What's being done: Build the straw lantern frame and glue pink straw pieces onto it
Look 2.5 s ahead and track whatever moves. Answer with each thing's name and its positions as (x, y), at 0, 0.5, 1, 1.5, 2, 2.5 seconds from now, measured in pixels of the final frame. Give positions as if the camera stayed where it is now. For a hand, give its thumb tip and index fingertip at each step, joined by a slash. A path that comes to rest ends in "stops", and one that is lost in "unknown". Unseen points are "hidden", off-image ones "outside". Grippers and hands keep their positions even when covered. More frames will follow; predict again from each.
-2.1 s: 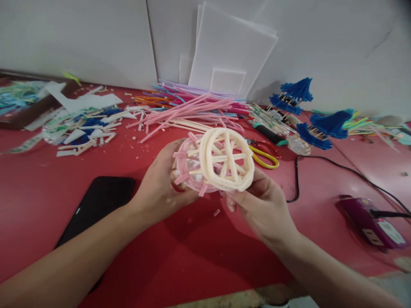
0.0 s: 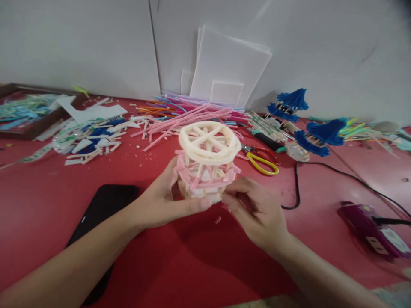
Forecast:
cream and pink straw lantern frame: (207, 163) (183, 148) (186, 146) stops
pink hot glue gun: hidden (223, 188) (261, 202) stops
left hand: (212, 202)/(209, 157) (196, 177)/(175, 145) (200, 181)/(183, 144) (201, 179)/(184, 146) (201, 182)/(183, 149) (199, 181)/(183, 146)
right hand: (225, 196)/(223, 194) (246, 193)/(231, 182) (248, 203)/(243, 196) (249, 198)/(247, 199) (252, 199)/(249, 202) (251, 199)/(260, 212)

